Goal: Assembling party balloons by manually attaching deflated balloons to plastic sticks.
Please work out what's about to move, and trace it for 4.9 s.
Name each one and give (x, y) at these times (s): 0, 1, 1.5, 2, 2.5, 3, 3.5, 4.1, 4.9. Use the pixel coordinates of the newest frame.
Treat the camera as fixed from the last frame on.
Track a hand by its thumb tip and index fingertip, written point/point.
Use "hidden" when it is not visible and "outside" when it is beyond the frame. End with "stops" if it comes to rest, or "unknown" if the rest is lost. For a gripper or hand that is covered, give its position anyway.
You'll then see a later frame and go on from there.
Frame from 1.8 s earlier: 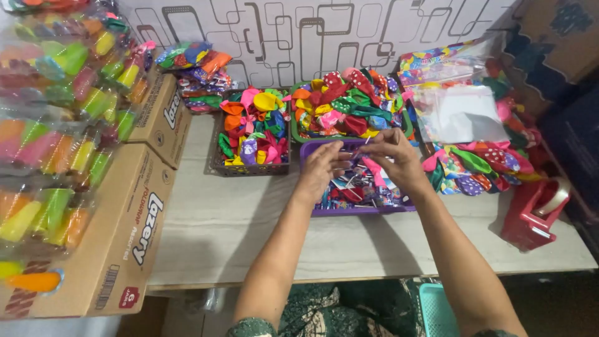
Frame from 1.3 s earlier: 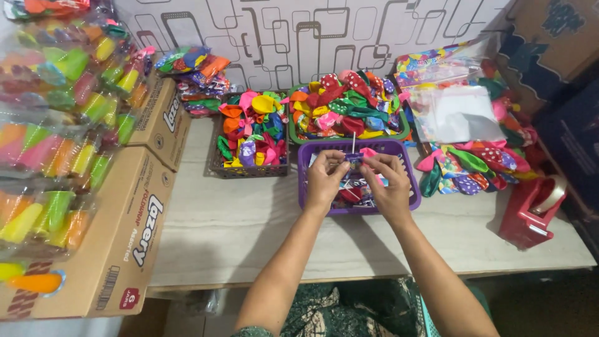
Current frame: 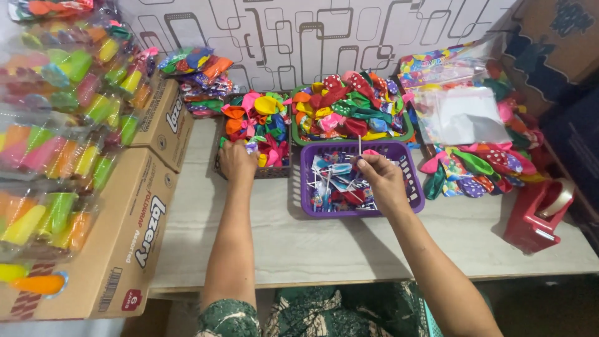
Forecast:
purple balloon with white print: (251, 148) (317, 154) (317, 146) (323, 148) (333, 152) (332, 150) (335, 152) (342, 151) (345, 146)
white plastic stick with printed tag: (359, 153) (324, 135) (344, 176) (339, 173) (344, 173) (345, 172) (347, 175) (349, 177) (343, 172)
left hand: (257, 154)/(244, 146) (328, 182)/(326, 176) (326, 149)/(325, 140) (333, 154)/(330, 141) (343, 160)/(340, 144) (348, 168)/(343, 148) (347, 167)/(343, 155) (345, 168)/(346, 167) (344, 180)/(341, 175)
right hand: (357, 162)/(357, 156) (324, 143)/(325, 139) (347, 184)/(347, 179) (341, 181)/(342, 178) (342, 177)/(343, 167) (344, 178)/(349, 163) (349, 176)/(351, 169) (353, 172)/(354, 171) (348, 165)/(350, 165)

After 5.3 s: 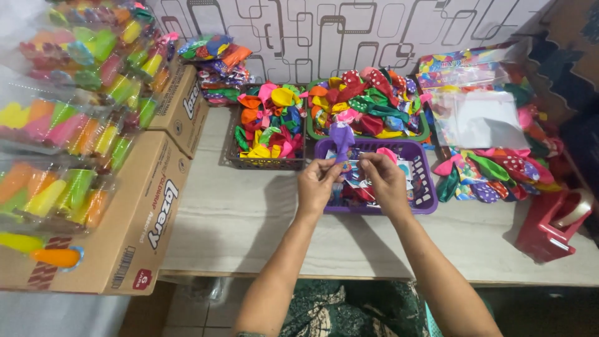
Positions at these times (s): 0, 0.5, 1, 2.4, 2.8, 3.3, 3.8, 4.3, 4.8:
purple balloon with white print: (342, 138) (356, 149) (359, 141) (358, 139) (364, 100) (355, 104) stops
red balloon: hidden hidden hidden hidden hidden hidden hidden (319, 134) (318, 156)
white plastic stick with printed tag: (345, 167) (345, 171) (356, 169) (385, 151) (391, 106) (384, 112) hidden hidden hidden
left hand: (342, 166)/(338, 162) (345, 174)/(345, 168) (349, 169)/(348, 165) (343, 137)/(341, 124) (351, 83)/(334, 73) (285, 101)/(283, 89) (279, 140)/(276, 138) (312, 126)/(315, 124) (325, 156)/(318, 153)
right hand: (362, 162)/(360, 157) (356, 170)/(358, 169) (366, 171)/(364, 168) (385, 148)/(385, 142) (403, 85)/(412, 81) (390, 100)/(392, 91) (325, 130)/(322, 124) (341, 155)/(340, 147) (342, 169)/(344, 169)

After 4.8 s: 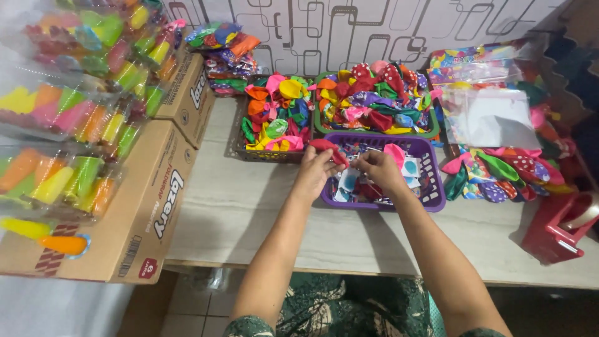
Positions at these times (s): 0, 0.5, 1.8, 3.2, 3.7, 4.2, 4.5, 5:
red balloon: (327, 149) (346, 155) (330, 143) (352, 149) (353, 150) (348, 139) (353, 137) (360, 140)
white plastic stick with printed tag: (355, 163) (366, 155) (367, 150) (369, 150) (367, 153) (370, 169) (363, 165) (366, 161)
left hand: (333, 150)/(327, 146) (364, 169)/(349, 154) (339, 149)/(333, 140) (356, 156)/(357, 146) (355, 157)/(356, 148) (352, 142)/(350, 137) (360, 143)/(355, 136) (366, 149)/(361, 137)
right hand: (351, 163)/(352, 163) (360, 151)/(366, 156) (369, 158)/(367, 157) (369, 158)/(371, 151) (368, 167)/(372, 151) (372, 173)/(373, 170) (367, 174)/(367, 171) (367, 166)/(369, 161)

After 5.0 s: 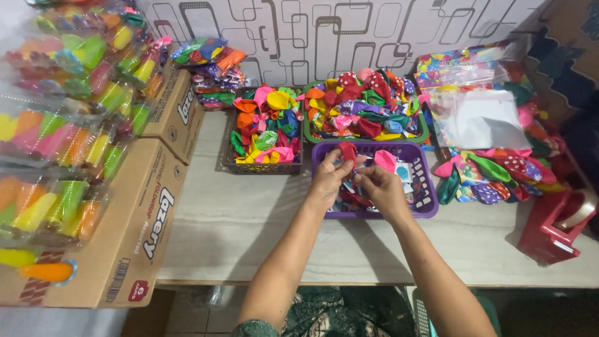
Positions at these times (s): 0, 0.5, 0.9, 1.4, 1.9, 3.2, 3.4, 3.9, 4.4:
red balloon: (347, 152) (351, 153) (349, 152) (350, 151) (361, 148) (370, 147) (372, 134) (383, 137) (374, 143)
white plastic stick with printed tag: (355, 172) (360, 173) (360, 173) (363, 171) (363, 174) (359, 174) (364, 163) (372, 165) (358, 168)
left hand: (354, 160)/(349, 148) (358, 164)/(353, 153) (361, 166)/(352, 154) (363, 165)/(353, 158) (362, 170)/(363, 165) (362, 178)/(355, 167) (369, 167)/(364, 156) (377, 169)/(371, 163) (359, 173)/(355, 168)
right hand: (356, 177)/(358, 172) (358, 179)/(365, 166) (359, 179)/(361, 167) (358, 176)/(361, 168) (366, 172)/(368, 169) (363, 172)/(363, 171) (370, 161)/(370, 159) (380, 164)/(381, 161) (364, 168)/(365, 167)

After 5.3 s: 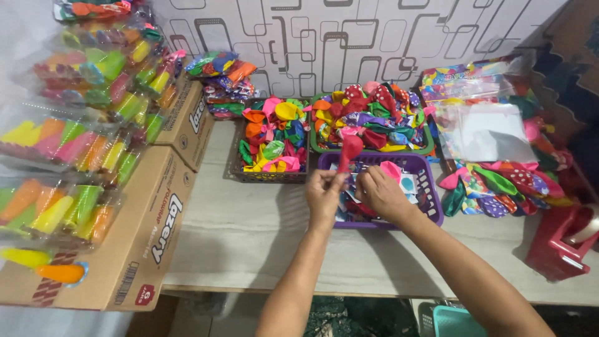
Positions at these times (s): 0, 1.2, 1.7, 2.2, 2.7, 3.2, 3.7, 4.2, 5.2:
red balloon: (350, 150) (339, 151) (335, 153) (365, 96) (356, 98) stops
white plastic stick with printed tag: (340, 176) (350, 177) (352, 178) (381, 120) hidden hidden hidden hidden hidden
white plastic stick with printed tag: hidden hidden hidden hidden hidden (356, 173) (355, 167) (365, 174) (368, 164)
left hand: (344, 173)/(339, 172) (328, 144)/(321, 136) (316, 132)/(331, 141) (334, 130)/(326, 118) (281, 144)/(278, 132) (327, 173)/(329, 165) (350, 173)/(349, 170) (357, 176)/(352, 170) (284, 137)/(288, 134)
right hand: (356, 186)/(361, 183) (353, 179)/(355, 172) (351, 178)/(353, 172) (386, 116)/(386, 110) (382, 125)/(381, 115) (363, 175)/(358, 172) (366, 179)/(381, 162) (363, 184)/(365, 175) (369, 176)/(365, 172)

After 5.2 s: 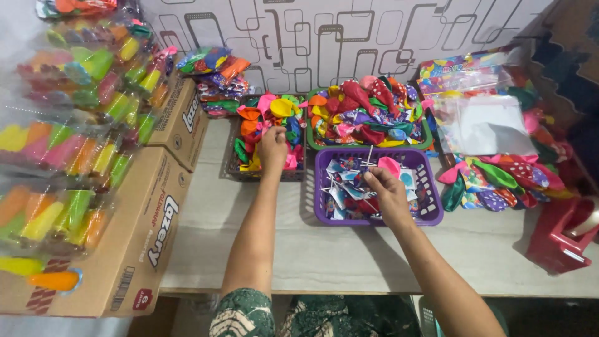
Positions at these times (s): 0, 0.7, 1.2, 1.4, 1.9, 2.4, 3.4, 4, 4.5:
pink balloon: (289, 161) (292, 133) (353, 184) (361, 177) (347, 150) (355, 158) (364, 160) (365, 154) (376, 154)
white plastic stick with printed tag: (368, 162) (366, 163) (366, 158) (375, 153) (370, 185) (373, 187) stops
left hand: (282, 135)/(285, 131) (289, 128)/(283, 129) (353, 171)/(351, 168) (368, 202)/(369, 194) (355, 158)/(357, 142) (370, 173)/(370, 149) (381, 178)/(376, 159) (375, 177)/(363, 149) (375, 183)/(373, 179)
right hand: (368, 175)/(365, 170) (365, 174)/(362, 170) (367, 171)/(365, 167) (375, 165)/(373, 163) (377, 199)/(375, 195) (374, 194)/(372, 190) (373, 192)/(376, 177) (375, 186)/(377, 179) (380, 186)/(381, 183)

